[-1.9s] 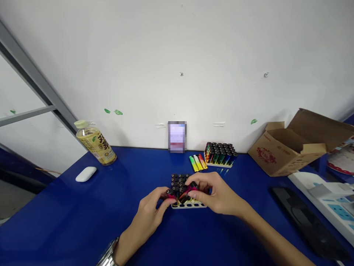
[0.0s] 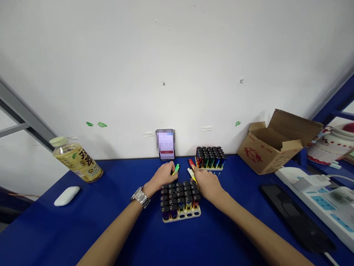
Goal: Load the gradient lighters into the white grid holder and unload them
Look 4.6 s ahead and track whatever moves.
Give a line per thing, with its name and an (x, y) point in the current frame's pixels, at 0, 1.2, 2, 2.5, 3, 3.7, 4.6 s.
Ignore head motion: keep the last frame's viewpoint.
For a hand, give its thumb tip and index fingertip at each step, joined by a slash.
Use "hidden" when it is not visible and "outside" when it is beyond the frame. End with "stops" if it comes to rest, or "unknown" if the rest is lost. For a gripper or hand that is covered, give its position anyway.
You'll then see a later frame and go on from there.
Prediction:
green-yellow gradient lighter: (176, 169) (165, 171) (165, 170) (164, 170) (160, 159) (180, 206) (182, 211)
white-yellow gradient lighter: (192, 174) (190, 169) (190, 170) (190, 169) (194, 167) (189, 205) (190, 209)
left hand: (177, 173)/(175, 172) (172, 168)/(166, 176) (171, 167)/(166, 175) (172, 163)/(167, 175) (166, 158)/(166, 158) (182, 212)/(180, 215) (161, 172)/(165, 178)
right hand: (194, 178)/(194, 171) (188, 158)/(190, 175) (187, 161)/(190, 176) (189, 161)/(191, 175) (193, 157)/(192, 172) (189, 205)/(185, 201) (192, 171)/(192, 161)

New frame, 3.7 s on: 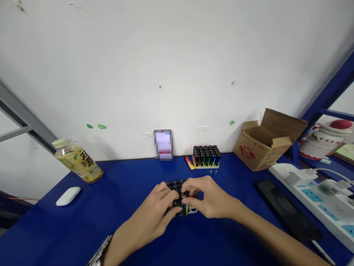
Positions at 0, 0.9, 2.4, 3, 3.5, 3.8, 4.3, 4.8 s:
white grid lighter holder: (185, 207) (185, 207) (185, 207) (185, 207) (185, 207) (180, 201) (200, 179) (200, 179)
magenta gradient lighter: (163, 209) (163, 209) (163, 209) (163, 209) (163, 209) (163, 209) (163, 209) (189, 180)
green-yellow gradient lighter: (177, 202) (201, 179) stops
white-yellow gradient lighter: (185, 201) (206, 179) stops
red-orange gradient lighter: (190, 163) (189, 163) (199, 168) (196, 200) (212, 178) stops
left hand: (178, 206)/(177, 209) (159, 171)/(163, 177) (161, 175)/(163, 183) (161, 175)/(163, 183) (152, 173)/(159, 173) (156, 187)/(162, 178) (180, 163)/(185, 159) (188, 180)/(186, 178)
right hand: (184, 200)/(181, 196) (189, 170)/(189, 161) (200, 158)/(194, 169) (200, 194)/(201, 205) (196, 207)/(197, 191) (198, 181)/(188, 172) (213, 162)/(203, 159) (214, 163)/(205, 160)

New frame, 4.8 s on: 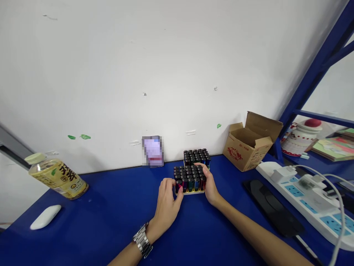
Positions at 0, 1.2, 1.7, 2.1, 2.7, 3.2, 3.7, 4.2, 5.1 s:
magenta gradient lighter: (179, 187) (156, 181) (161, 177) (168, 172) stops
blue-yellow gradient lighter: (178, 181) (170, 173) stops
pair of pink-yellow gradient lighters: hidden hidden hidden (177, 179) (168, 166) (151, 179) (154, 173) (156, 178) (156, 178)
red-yellow gradient lighter: hidden hidden hidden hidden (177, 176) (177, 176) (177, 176) (176, 175) (146, 179)
left hand: (178, 187)/(176, 185) (157, 178)/(152, 187) (172, 186)/(167, 174) (174, 182)/(173, 162) (169, 163)/(167, 157) (153, 171)/(149, 170) (159, 174)/(152, 169) (176, 175)/(178, 170) (181, 185)/(179, 188)

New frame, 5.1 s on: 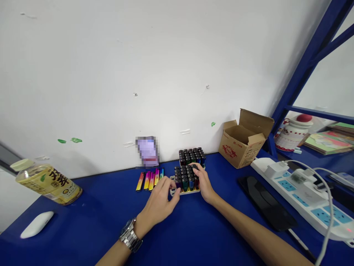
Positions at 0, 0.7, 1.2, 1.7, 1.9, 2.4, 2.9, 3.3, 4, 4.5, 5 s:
purple gradient lighter: (179, 186) (178, 186) (168, 185) (165, 183) (172, 182) (170, 178) hidden hidden hidden hidden hidden
bunch of gradient lighters: hidden hidden hidden hidden (176, 177) (173, 175) (165, 180) (169, 173) (156, 200) (158, 202) (160, 202)
left hand: (176, 185)/(174, 188) (179, 188)/(178, 189) (170, 186)/(166, 185) (172, 178)/(168, 179) (179, 179)/(176, 177) (176, 175)/(174, 176) (177, 173)/(174, 167) (179, 172)/(177, 171) (163, 190)/(153, 195) (151, 192)/(146, 198) (152, 203)/(153, 184)

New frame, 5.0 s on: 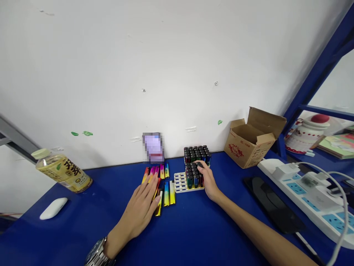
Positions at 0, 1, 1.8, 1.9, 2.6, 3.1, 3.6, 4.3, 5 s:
green-yellow gradient lighter: (190, 183) (190, 183) (178, 179) (184, 180) (174, 170) hidden hidden hidden hidden
handful of rainbow lighters: hidden hidden (188, 175) (187, 176) (177, 168) (166, 183) (165, 182) (166, 190) (162, 181)
left hand: (157, 197)/(157, 179) (165, 196)/(167, 180) (181, 178)/(181, 175) (187, 180)/(186, 177) (184, 167)/(182, 168) (169, 175)/(165, 179) (159, 172)/(157, 176) (181, 163)/(179, 160) (158, 164)/(154, 171)

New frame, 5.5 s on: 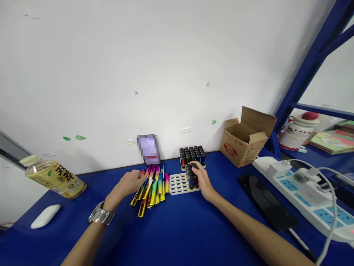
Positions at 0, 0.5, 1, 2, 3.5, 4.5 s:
white-yellow gradient lighter: (191, 183) (191, 183) (176, 173) hidden hidden hidden
bunch of black-capped gradient lighters: (189, 173) (189, 173) (189, 173) (187, 180) (186, 175) (153, 164)
left hand: (145, 176)/(139, 182) (188, 182)/(183, 186) (179, 177)/(178, 175) (190, 183)/(190, 180) (191, 177)/(189, 177) (158, 162)/(152, 168)

